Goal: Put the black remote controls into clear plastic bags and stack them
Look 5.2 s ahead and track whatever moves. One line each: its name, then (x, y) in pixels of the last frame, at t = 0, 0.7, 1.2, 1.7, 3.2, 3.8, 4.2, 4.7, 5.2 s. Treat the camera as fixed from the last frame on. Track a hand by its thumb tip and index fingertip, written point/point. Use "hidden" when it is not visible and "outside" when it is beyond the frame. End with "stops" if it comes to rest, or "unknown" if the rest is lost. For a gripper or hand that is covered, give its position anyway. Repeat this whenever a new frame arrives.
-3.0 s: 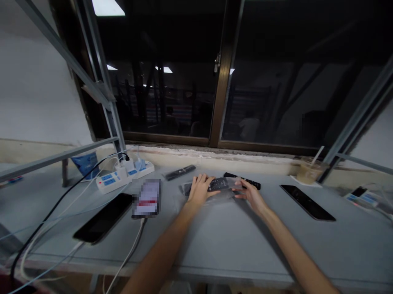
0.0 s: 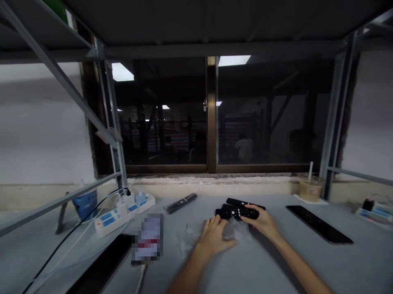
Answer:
black remote control: (239, 212) (240, 213) (242, 213) (239, 213) (249, 224) stops
black remote control: (181, 203) (181, 203) (181, 203) (181, 203) (181, 203) (182, 203) (186, 208) (186, 210) (200, 214)
clear plastic bag: (215, 232) (197, 224) (199, 228) (199, 225) (198, 221) (201, 225) (201, 225) (201, 225) hidden
clear plastic bag: (180, 203) (180, 203) (180, 203) (180, 203) (180, 203) (184, 202) (190, 207) (192, 208) (206, 211)
left hand: (238, 245)/(230, 226) (214, 223)/(209, 211) (216, 214)/(217, 209) (215, 213)/(217, 208) (208, 210)/(208, 212) (186, 212)/(180, 202) (188, 213)/(185, 204) (191, 215)/(185, 203) (205, 219)/(205, 210)
right hand: (243, 216)/(246, 207) (242, 219)/(248, 214) (245, 216)/(248, 214) (241, 211)/(242, 214) (235, 218)/(233, 223) (235, 219)/(234, 223) (235, 220)/(234, 224) (235, 218)/(233, 218) (232, 229)/(224, 220)

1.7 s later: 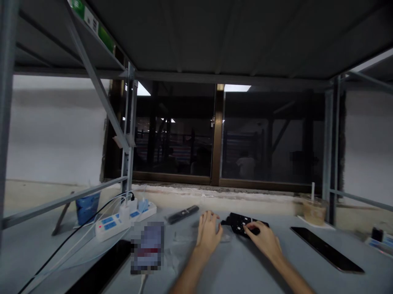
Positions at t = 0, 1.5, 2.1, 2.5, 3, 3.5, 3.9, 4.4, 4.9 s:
black remote control: (244, 226) (256, 235) stops
black remote control: (183, 214) (183, 214) (184, 214) (188, 220) (188, 222) (202, 226) (204, 223) (213, 225) (216, 225)
clear plastic bag: (182, 215) (182, 215) (186, 213) (192, 219) (194, 220) (209, 224) (211, 223) (216, 225) (221, 225)
left hand: (219, 225)/(221, 221) (212, 222)/(211, 225) (188, 223)/(183, 213) (190, 225)/(187, 215) (193, 227)/(188, 214) (208, 232)/(208, 223) (217, 231)/(211, 220) (229, 238)/(220, 224) (232, 235)/(224, 221)
right hand: (245, 226)/(246, 230) (239, 233)/(237, 239) (239, 234)/(238, 239) (240, 235)/(237, 240) (240, 232)/(238, 233) (236, 244)/(228, 234) (242, 222)/(239, 222) (238, 225)/(235, 232) (238, 224)/(238, 232)

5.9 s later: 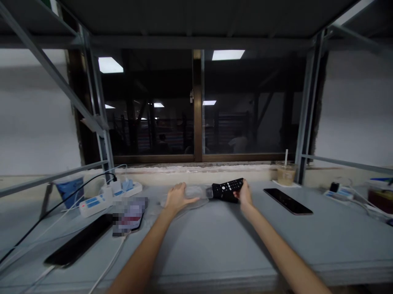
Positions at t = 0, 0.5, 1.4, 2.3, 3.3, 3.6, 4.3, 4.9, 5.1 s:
black remote control: (226, 188) (222, 194) (213, 197) (212, 200) (213, 201) (215, 200) (218, 179) stops
clear plastic bag: (190, 195) (182, 200) (177, 196) (177, 194) (183, 191) (188, 195) (177, 194) (179, 197) (179, 198)
left hand: (196, 196)/(186, 191) (193, 198)/(190, 191) (180, 200)/(183, 195) (184, 199)/(182, 199) (186, 195)/(193, 189) (192, 200)/(195, 198) (187, 195)/(198, 185) (191, 197)/(197, 198) (192, 197)/(197, 196)
right hand: (243, 180)/(238, 183) (236, 183)/(233, 182) (216, 201)/(220, 195) (217, 201)/(219, 200) (215, 206)/(217, 198) (214, 206)/(214, 201) (221, 185)/(221, 179) (230, 186)/(221, 179) (227, 184)/(222, 178)

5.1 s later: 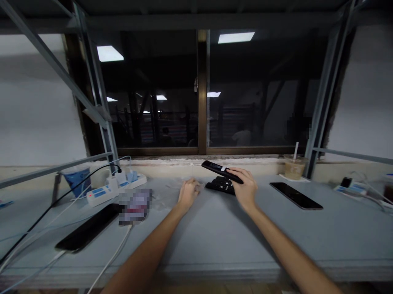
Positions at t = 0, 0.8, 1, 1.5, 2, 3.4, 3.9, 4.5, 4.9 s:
black remote control: (223, 171) (224, 179) (225, 181) (213, 186) (205, 192) (207, 185) (201, 187) (208, 193) (207, 195)
clear plastic bag: (182, 189) (185, 190) (186, 191) (182, 193) (184, 190) (207, 185) (207, 187) (212, 190) (212, 192)
left hand: (195, 189)/(201, 189) (202, 191)/(206, 184) (208, 191)/(207, 184) (204, 192)/(204, 188) (210, 195)/(210, 190) (205, 192)/(204, 183) (209, 193)/(208, 181) (214, 198)/(210, 190) (213, 190)/(208, 192)

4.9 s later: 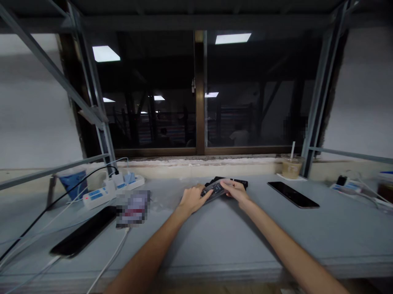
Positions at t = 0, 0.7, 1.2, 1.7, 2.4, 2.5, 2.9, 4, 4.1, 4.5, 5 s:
black remote control: (222, 188) (222, 188) (222, 188) (222, 188) (225, 181) (225, 179) (224, 173) (226, 170) (227, 173) (226, 180) (225, 181)
black remote control: (206, 195) (197, 204) stops
clear plastic bag: hidden (173, 192) (174, 192) (178, 191) (181, 194) (182, 193) (184, 188) (180, 195) (180, 195) (182, 195) (184, 197)
clear plastic bag: (210, 193) (204, 202) stops
left hand: (211, 191)/(207, 193) (213, 205)/(211, 197) (187, 187)/(186, 189) (187, 185)/(191, 180) (193, 192)/(194, 191) (194, 190)/(194, 190) (187, 188)/(197, 173) (200, 189)/(199, 187) (199, 189)/(199, 187) (199, 189)/(202, 184) (207, 192)/(206, 187)
right hand: (220, 182)/(221, 183) (226, 185)/(224, 183) (231, 190)/(226, 187) (228, 197)/(225, 186) (226, 183)/(224, 176) (225, 181)/(224, 175) (230, 178)/(227, 176) (238, 169)/(242, 169) (238, 171)/(242, 170) (239, 171)/(238, 172) (235, 170)/(237, 170)

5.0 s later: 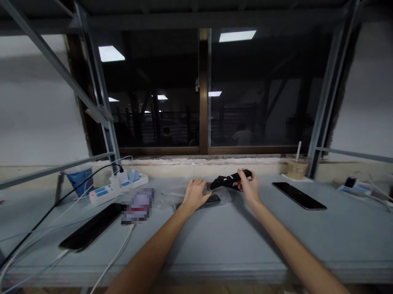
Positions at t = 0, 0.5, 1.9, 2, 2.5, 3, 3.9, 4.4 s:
black remote control: (231, 180) (215, 185) (210, 179) (210, 180) (202, 185) (208, 191) (209, 203) (207, 212)
clear plastic bag: (187, 195) (185, 195) (208, 181) (208, 181) (209, 186) (214, 186) (216, 200) (216, 210)
left hand: (211, 191)/(209, 186) (207, 192)/(206, 188) (199, 188)/(201, 178) (203, 188)/(203, 179) (210, 192)/(210, 178) (214, 194)/(215, 179) (220, 212)/(220, 200) (218, 224)/(221, 209)
right hand: (239, 170)/(241, 170) (226, 174)/(222, 178) (230, 171)/(227, 174) (229, 173)/(226, 175) (222, 181)/(219, 178) (230, 176)/(224, 177) (222, 186)/(221, 185) (228, 181)/(227, 183)

